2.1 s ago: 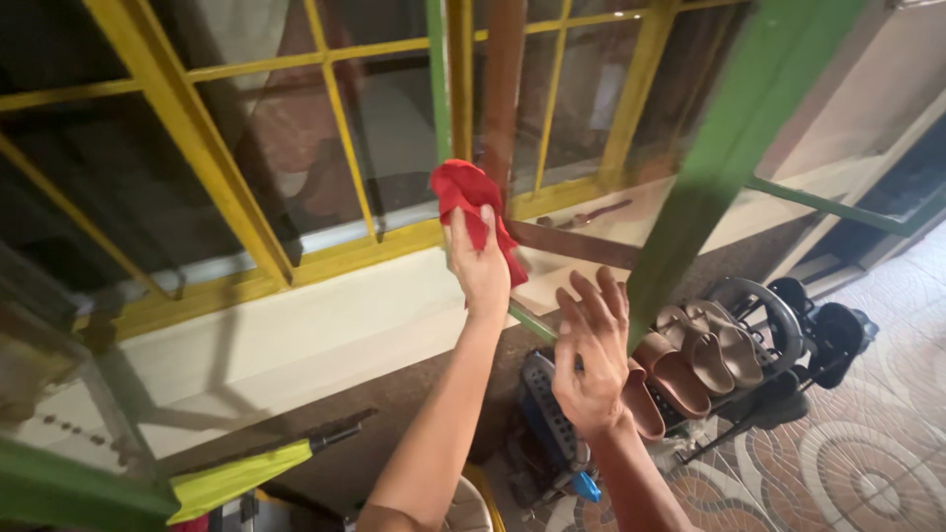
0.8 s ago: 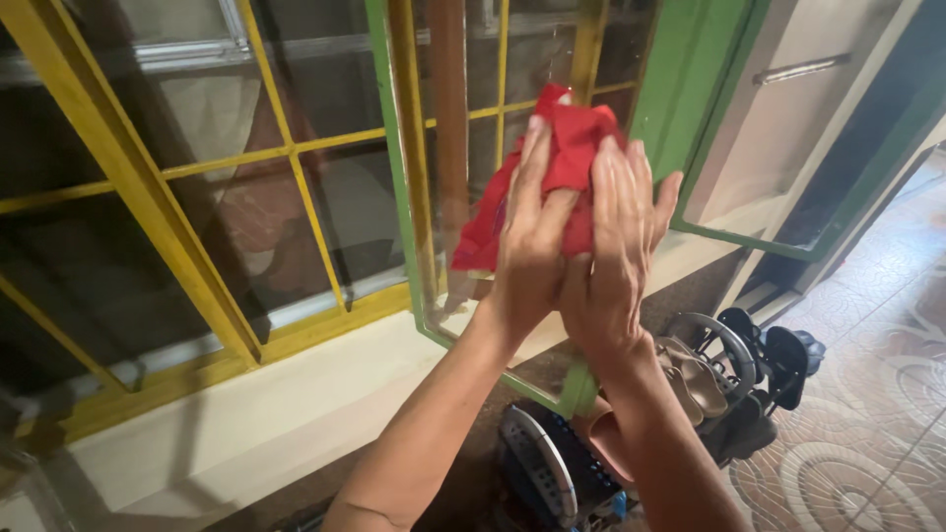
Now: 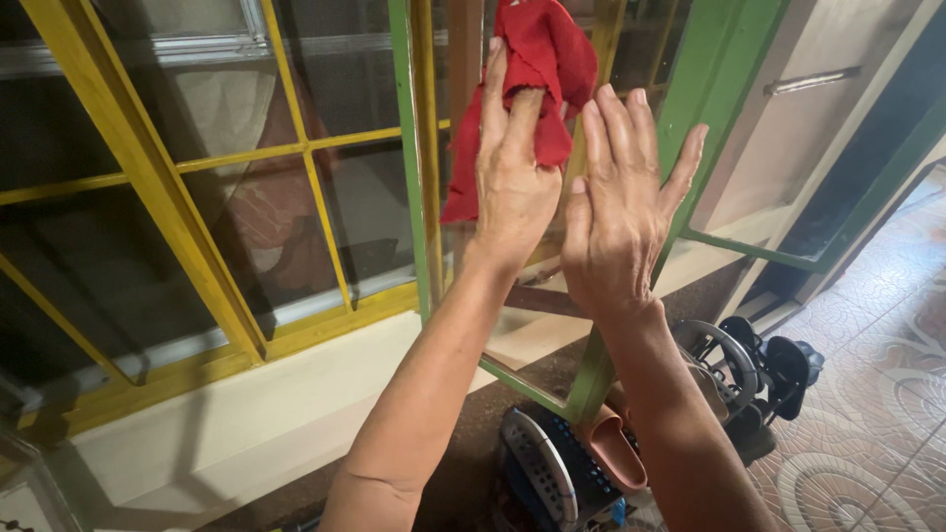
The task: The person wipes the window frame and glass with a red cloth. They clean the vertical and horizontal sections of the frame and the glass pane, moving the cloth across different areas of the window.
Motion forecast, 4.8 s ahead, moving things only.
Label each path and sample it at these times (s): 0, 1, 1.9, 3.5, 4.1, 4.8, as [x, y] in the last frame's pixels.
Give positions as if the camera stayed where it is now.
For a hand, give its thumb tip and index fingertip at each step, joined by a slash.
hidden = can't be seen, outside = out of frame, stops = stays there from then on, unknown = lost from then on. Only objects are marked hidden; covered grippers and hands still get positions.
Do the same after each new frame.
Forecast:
red cloth: [529, 89] [462, 102] [546, 332] [295, 502] outside outside
green-framed glass window sash: [544, 155] [543, 178] [526, 206] [183, 396] stops
brown and green framed glass window sash: [27, 488] [27, 488] [27, 488] [27, 488] [27, 488] outside
left hand: [572, 126]/[554, 78] [487, 119]/[463, 91] [558, 336]/[543, 292] [276, 488]/[252, 462] outside outside
right hand: [584, 185]/[592, 108] [626, 204]/[665, 143] [638, 220]/[672, 169] unknown

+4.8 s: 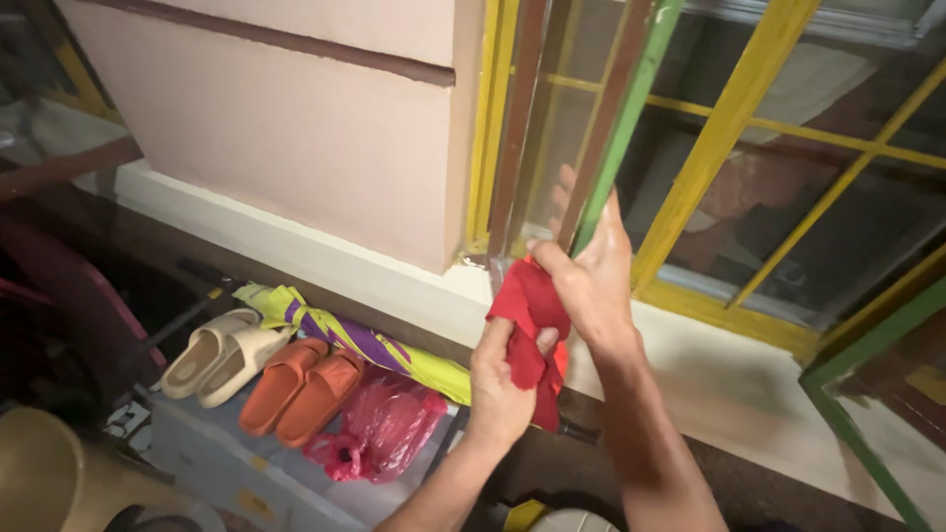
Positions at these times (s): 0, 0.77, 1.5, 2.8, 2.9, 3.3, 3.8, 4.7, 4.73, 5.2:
red cloth: [532, 325] [517, 334] [542, 260] [577, 210] [579, 212] [564, 221] [508, 285] [498, 335] [498, 336] [503, 356]
brown and green framed glass window sash: [573, 133] [566, 153] [571, 150] [569, 114] [580, 108] [550, 136] [509, 170] [503, 214] [501, 215] [492, 228]
left hand: [553, 332]/[542, 312] [526, 340]/[523, 316] [553, 271]/[550, 237] [573, 249]/[585, 211] [577, 250]/[583, 208] [563, 275]/[577, 224] [508, 321]/[526, 281] [504, 365]/[508, 323] [503, 367]/[507, 325] [491, 380]/[501, 346]
right hand: [534, 240]/[579, 160] [525, 243]/[583, 184] [556, 243]/[626, 189] [588, 261]/[618, 205] [595, 260]/[629, 207] [586, 271]/[616, 225] [528, 317]/[562, 282] [516, 340]/[565, 309] [515, 340]/[562, 309] [506, 347]/[554, 315]

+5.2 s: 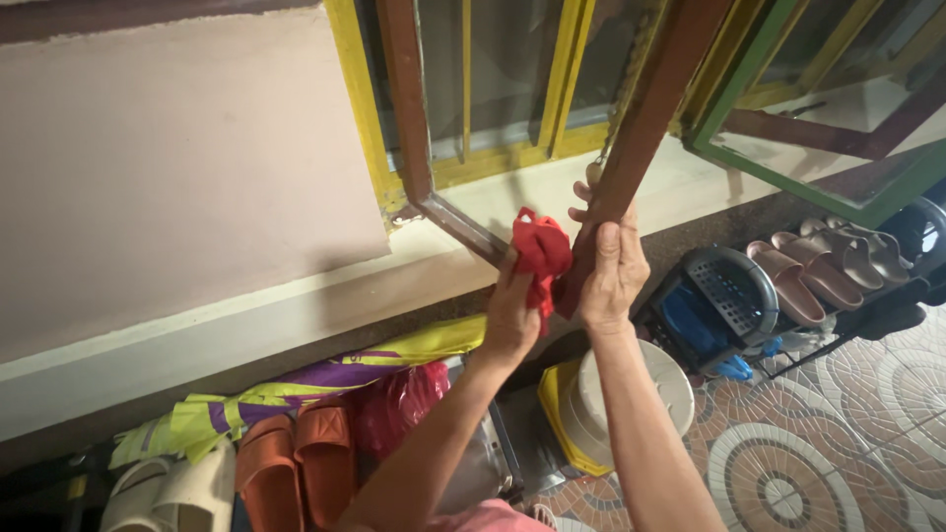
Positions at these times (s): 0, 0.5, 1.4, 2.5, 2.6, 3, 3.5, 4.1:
red cloth: [540, 254] [528, 290] [498, 268] [452, 254] [430, 237] [423, 221] [437, 219] [480, 252]
left hand: [540, 282]/[534, 247] [523, 314]/[536, 273] [494, 293]/[498, 254] [456, 244]/[444, 223] [437, 230]/[423, 208] [423, 207]/[412, 196] [451, 221]/[440, 212] [489, 269]/[483, 244]
right hand: [610, 225]/[618, 175] [597, 240]/[604, 201] [588, 257]/[592, 224] [570, 287]/[619, 244] [564, 288]/[608, 246] [556, 279]/[570, 246] stops

